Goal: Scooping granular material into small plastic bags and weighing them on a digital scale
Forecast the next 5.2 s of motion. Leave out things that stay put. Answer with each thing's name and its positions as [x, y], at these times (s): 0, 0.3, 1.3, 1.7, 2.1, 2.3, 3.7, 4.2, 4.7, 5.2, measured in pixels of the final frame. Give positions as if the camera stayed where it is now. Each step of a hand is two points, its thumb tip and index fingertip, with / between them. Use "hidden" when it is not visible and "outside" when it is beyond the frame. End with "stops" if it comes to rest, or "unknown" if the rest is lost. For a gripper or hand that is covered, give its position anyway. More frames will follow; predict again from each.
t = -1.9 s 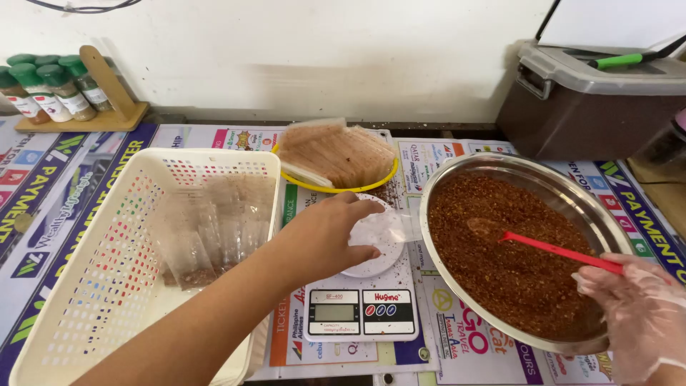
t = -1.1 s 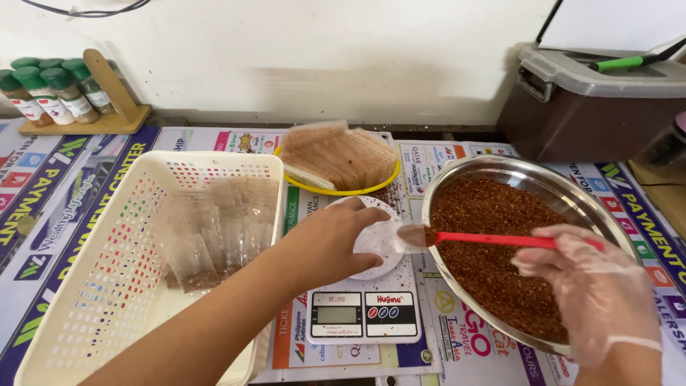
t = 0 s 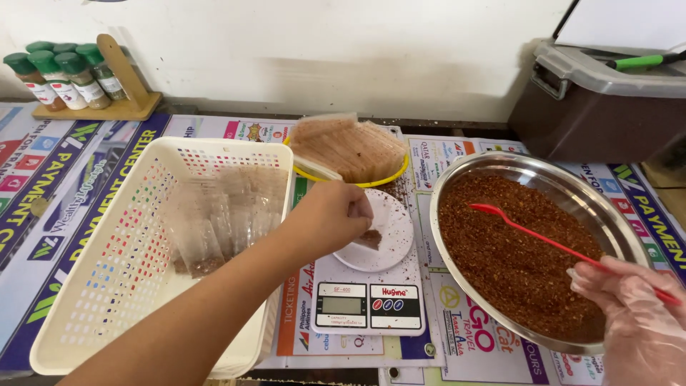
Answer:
red long-handled plastic spoon: [566, 252] [563, 254] [561, 256] [559, 256] [560, 255] [560, 254] [492, 263] [523, 245] [582, 235] [580, 239]
small clear plastic bag: [364, 227] [366, 228] [356, 227] [364, 224] [371, 225] [377, 212] [401, 258] [402, 248] [372, 231] [367, 227]
left hand: [361, 220]/[367, 223] [366, 227]/[366, 224] [361, 212]/[375, 200] [369, 207]/[374, 211] [368, 230]/[359, 236] [372, 208]/[373, 215] [385, 276]/[388, 274] [379, 277]/[387, 267] [388, 224]/[387, 230] [374, 216]/[375, 222]
right hand: [628, 270]/[603, 262] [620, 285]/[599, 265] [615, 288]/[590, 268] [614, 286]/[589, 267] [610, 284]/[587, 265] [614, 281]/[593, 264] [562, 261]/[538, 254] [613, 251]/[595, 252] [643, 268]/[639, 260] [645, 264]/[624, 261]

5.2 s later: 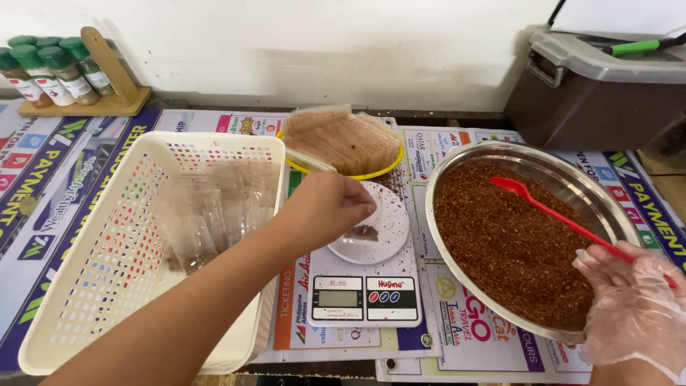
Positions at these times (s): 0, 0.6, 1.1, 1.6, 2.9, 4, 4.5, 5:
red long-handled plastic spoon: [577, 227] [574, 228] [562, 228] [551, 226] [551, 230] [556, 240] [555, 243] [554, 246]
small clear plastic bag: [362, 220] [363, 221] [252, 174] [246, 227] [261, 224] stops
yellow bowl of empty plastic bags: [341, 143] [341, 143] [341, 143] [341, 143] [341, 143] [338, 121] [317, 138] [316, 151]
left hand: [369, 208]/[371, 214] [362, 211]/[363, 217] [257, 154]/[254, 174] [242, 227]/[245, 232] [188, 305]/[200, 294] [379, 133]/[348, 135] [319, 160]/[340, 153] [336, 169]/[350, 155]
right hand: [641, 251]/[620, 248] [645, 253]/[618, 247] [638, 264]/[612, 247] [623, 264]/[606, 249] [624, 265]/[606, 251] [613, 259]/[578, 272] unknown

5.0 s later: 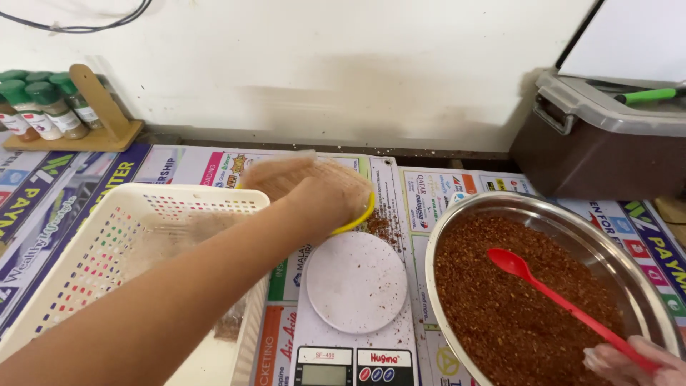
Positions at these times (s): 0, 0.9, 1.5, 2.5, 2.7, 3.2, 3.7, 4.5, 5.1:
red long-handled plastic spoon: [568, 307] [576, 314] [573, 310] [575, 314] [580, 312] [567, 357] [479, 350] [473, 328] [536, 339]
small clear plastic bag: hidden hidden [319, 178] [387, 248] [386, 264] [398, 294] [393, 321] [402, 320] [394, 308]
yellow bowl of empty plastic bags: [307, 195] [322, 195] stops
left hand: [328, 213]/[344, 199] [291, 142]/[316, 151] [310, 195]/[313, 185] [372, 268]/[376, 255] [373, 275]/[366, 281] [387, 304]/[384, 306] [382, 328]/[388, 315] [379, 343]/[394, 292] [377, 333]/[395, 279]
right hand: [647, 353]/[622, 339] [635, 374]/[614, 334] [637, 355]/[607, 322] [633, 355]/[613, 325] [643, 363]/[624, 331] outside [553, 385]/[521, 356] [535, 339]/[515, 327] [617, 366]/[600, 351]

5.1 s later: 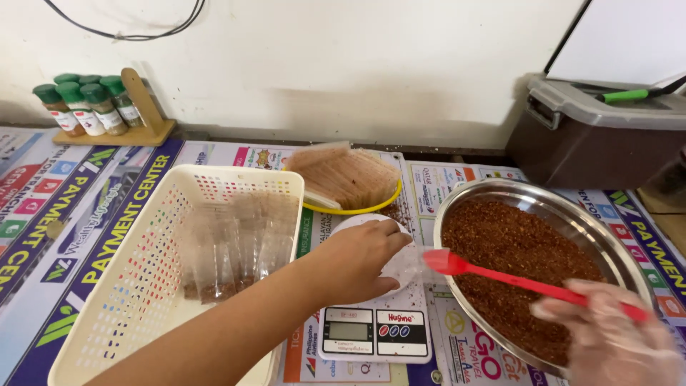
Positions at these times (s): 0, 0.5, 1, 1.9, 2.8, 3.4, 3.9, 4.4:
red long-handled plastic spoon: [527, 284] [531, 258] [575, 319] [609, 279] [578, 276] [520, 205] [545, 215] [560, 244]
small clear plastic bag: [409, 266] [409, 262] [408, 256] [405, 249] [404, 251] [402, 249] [402, 254] [405, 255]
left hand: [396, 286]/[409, 243] [397, 284]/[407, 244] [399, 278]/[403, 237] [394, 271]/[398, 231] [392, 274]/[397, 233] [388, 272]/[399, 232] [389, 278]/[401, 237] [393, 281]/[401, 239]
right hand: [591, 297]/[578, 289] [555, 275]/[538, 262] [611, 322]/[581, 341] [641, 288]/[619, 281] [646, 282]/[592, 275] [546, 188]/[536, 201] [555, 204]/[547, 218] [585, 237]/[572, 238]

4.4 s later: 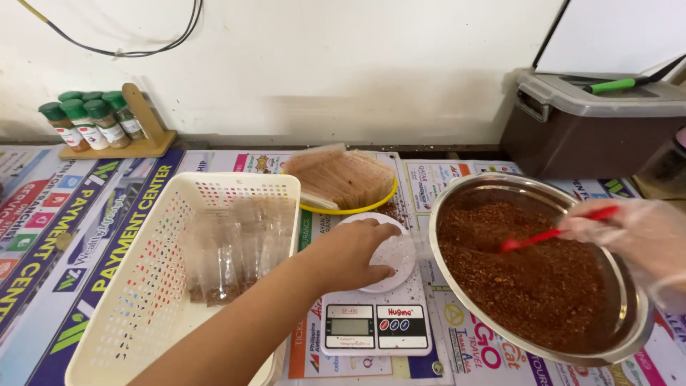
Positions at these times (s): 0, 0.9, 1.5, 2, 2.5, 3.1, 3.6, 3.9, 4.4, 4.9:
red long-handled plastic spoon: [552, 233] [553, 284] [574, 269] [521, 288] [566, 270] [552, 268] [467, 238] [484, 255] [559, 245] [547, 255]
small clear plastic bag: [401, 250] [402, 252] [403, 252] [402, 247] [404, 251] [404, 253] [398, 252] [399, 250] [379, 242] [374, 250]
left hand: [390, 275]/[397, 234] [394, 276]/[397, 238] [395, 277]/[398, 239] [393, 272]/[398, 232] [394, 274]/[399, 237] [394, 277]/[400, 238] [396, 279]/[399, 244] [410, 264]/[405, 258] [380, 243]/[378, 249] [376, 227]/[363, 234]
right hand: [575, 224]/[563, 227] [587, 282]/[563, 283] [609, 272]/[586, 280] [559, 292]/[544, 290] [613, 270]/[584, 269] [607, 264]/[581, 266] [491, 231]/[473, 227] [509, 248]/[483, 260] [602, 246]/[578, 246] [592, 267]/[565, 254]

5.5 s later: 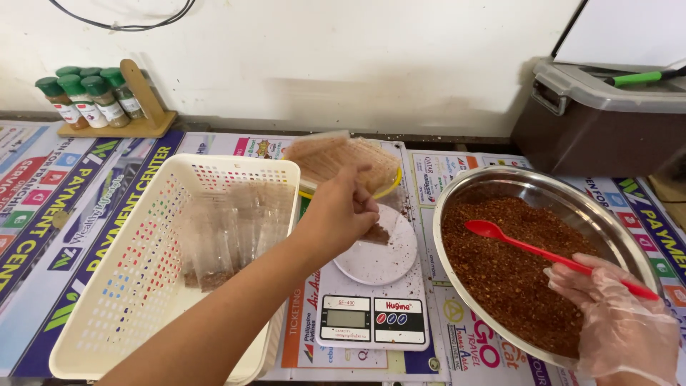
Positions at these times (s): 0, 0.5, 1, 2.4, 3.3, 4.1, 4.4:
red long-handled plastic spoon: [555, 257] [556, 259] [557, 259] [556, 260] [557, 261] [553, 258] [534, 290]
small clear plastic bag: [373, 220] [373, 232] [374, 231] [373, 223] [188, 273] [196, 250] [198, 248]
left hand: [370, 216]/[374, 179] [365, 228]/[369, 234] [371, 237]/[380, 218] [382, 226]/[367, 231] [154, 263]/[172, 266] [189, 311]/[222, 278] [190, 317]/[219, 286]
right hand: [598, 270]/[576, 257] [599, 268]/[574, 259] [600, 268]/[575, 257] [604, 266]/[587, 267] [597, 262]/[574, 258] [599, 264]/[575, 252] [530, 322]/[530, 313]

